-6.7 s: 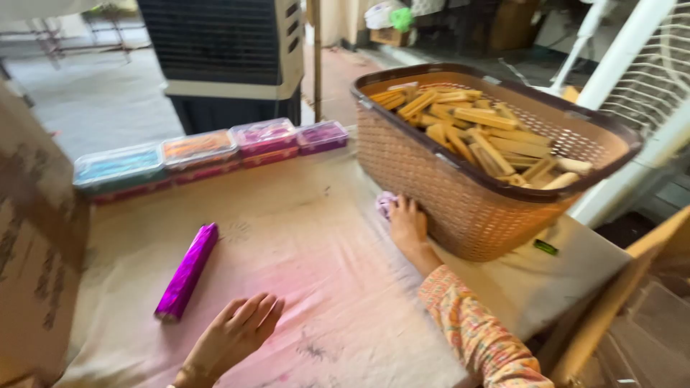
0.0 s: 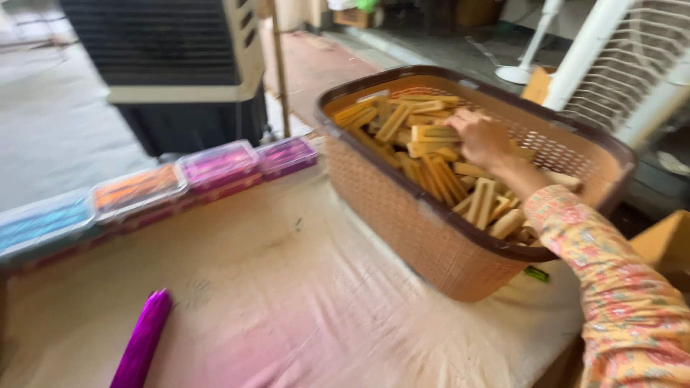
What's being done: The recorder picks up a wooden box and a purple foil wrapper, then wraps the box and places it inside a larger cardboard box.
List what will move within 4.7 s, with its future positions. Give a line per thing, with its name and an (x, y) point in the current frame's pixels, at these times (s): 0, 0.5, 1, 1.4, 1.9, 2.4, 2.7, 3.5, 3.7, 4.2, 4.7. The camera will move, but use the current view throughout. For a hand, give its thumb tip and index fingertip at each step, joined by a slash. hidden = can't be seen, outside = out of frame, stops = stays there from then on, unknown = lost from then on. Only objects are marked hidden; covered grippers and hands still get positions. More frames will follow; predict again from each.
small pale pink cloth: hidden (288, 386) outside outside (252, 385) (282, 380) outside (286, 333) outside (261, 383) (282, 338)
slotted wooden box: (434, 131) (485, 123) (383, 210) (254, 357) (242, 358) (215, 351) (206, 348) stops
slotted wooden box: (434, 139) (484, 140) (353, 285) outside outside outside outside outside outside outside outside
right hand: (462, 142)/(447, 125) (492, 130)/(479, 119) (369, 262)/(351, 239) (277, 360)/(243, 331) (272, 385)/(272, 380) (286, 371)/(299, 362) outside (289, 345)/(282, 329) outside outside (287, 354)/(274, 340)

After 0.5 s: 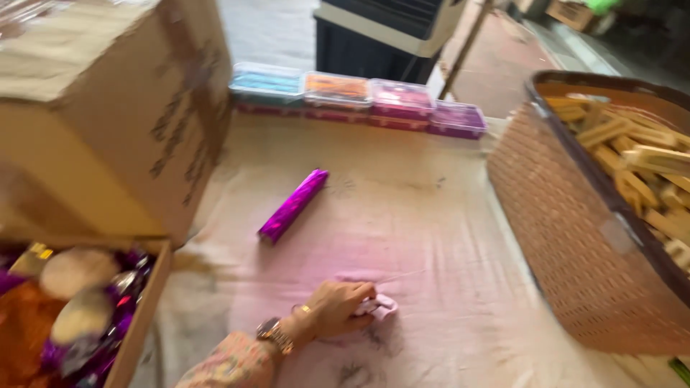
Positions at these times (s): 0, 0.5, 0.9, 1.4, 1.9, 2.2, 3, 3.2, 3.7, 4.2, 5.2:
small pale pink cloth: (377, 307) (379, 317) (381, 326) (348, 293) (377, 298) (357, 304) (388, 267) (348, 309) (363, 291) (382, 270) (372, 277)
slotted wooden box: (658, 156) (564, 174) (358, 273) (353, 268) (326, 256) (317, 253) stops
slotted wooden box: (658, 166) (481, 241) (344, 299) (353, 289) (353, 289) (352, 286) (359, 306) (366, 298) (360, 298) (354, 300) (358, 294)
left hand: (371, 319)/(369, 300) (376, 329)/(371, 308) (371, 336)/(368, 319) (340, 304)/(330, 277) (313, 283)/(312, 275) (331, 303)/(316, 283) (345, 325)/(341, 278) (346, 322)/(341, 276) (345, 323)/(340, 274) (345, 322)/(340, 274) (346, 321)/(341, 284)
right hand: (661, 166)/(650, 151) (518, 220)/(511, 195) (373, 285)/(356, 250) (360, 303)/(359, 301) (381, 294)/(395, 291) (351, 328)/(351, 308) (388, 277)/(386, 263) (354, 332)/(349, 322) (359, 314)/(355, 294) (381, 285)/(376, 269) (375, 290)/(366, 275)

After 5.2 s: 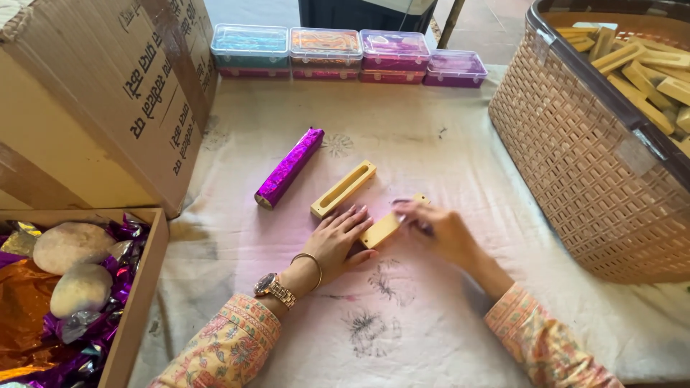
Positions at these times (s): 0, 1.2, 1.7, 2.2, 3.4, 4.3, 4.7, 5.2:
small pale pink cloth: (403, 211) (409, 210) (396, 222) (379, 238) (392, 226) (397, 223) (421, 198) (410, 208)
right hand: (405, 224)/(396, 209) (413, 223)/(405, 207) (398, 239)/(393, 224) (382, 254)/(375, 240) (393, 241)/(388, 228) (403, 230)/(394, 220) (421, 214)/(413, 197) (412, 221)/(405, 207)

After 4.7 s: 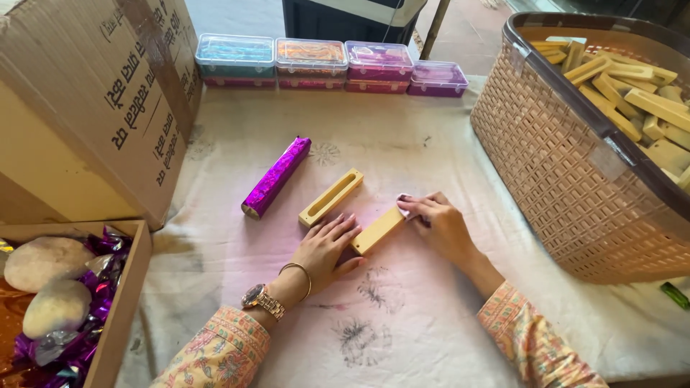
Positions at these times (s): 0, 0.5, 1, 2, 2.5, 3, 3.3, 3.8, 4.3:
small pale pink cloth: (406, 206) (396, 216) (380, 227) (406, 212) (398, 219) (369, 245) (399, 217) stops
left hand: (361, 261)/(357, 227) (359, 259)/(356, 227) (360, 258)/(357, 228) (363, 260)/(354, 249) stops
right hand: (406, 221)/(398, 205) (398, 228)/(391, 215) (389, 242)/(377, 230) (407, 223)/(401, 209) (403, 232)/(394, 220) (375, 257)/(366, 242) (402, 230)/(393, 216) stops

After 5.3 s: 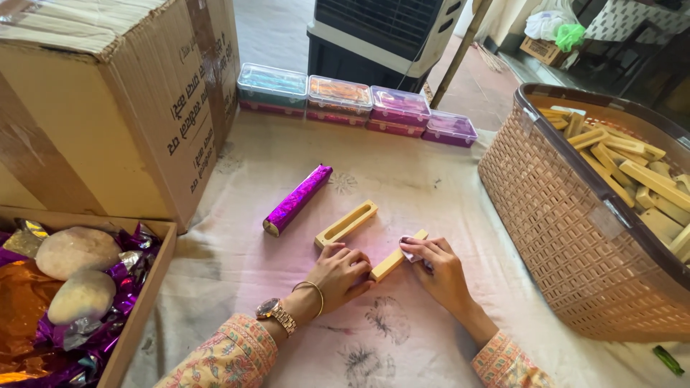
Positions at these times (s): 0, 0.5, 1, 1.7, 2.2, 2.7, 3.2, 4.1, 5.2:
small pale pink cloth: (409, 248) (409, 248) (410, 246) (409, 246) (411, 245) (406, 253) (417, 236) (385, 262) (383, 265)
right hand: (414, 261)/(405, 245) (414, 259)/(407, 244) (415, 260)/(406, 243) (413, 259)/(405, 243) (415, 258)/(407, 243) (407, 265)/(402, 250) (419, 252)/(411, 237) (389, 276)/(383, 259) (386, 278)/(381, 263)

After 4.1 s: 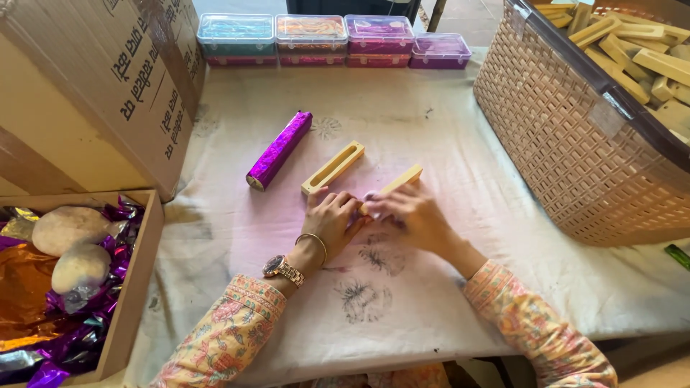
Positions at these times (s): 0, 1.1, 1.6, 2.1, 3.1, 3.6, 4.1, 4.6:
small pale pink cloth: (374, 206) (371, 209) (372, 208) (381, 203) (411, 181) (420, 173) (414, 180) (375, 206)
right hand: (380, 219)/(372, 203) (377, 221)/(369, 207) (378, 221)/(369, 205) (381, 213)/(376, 201) (411, 191)/(406, 180) (418, 186)/(412, 175) (413, 191)/(407, 180) (384, 218)/(371, 199)

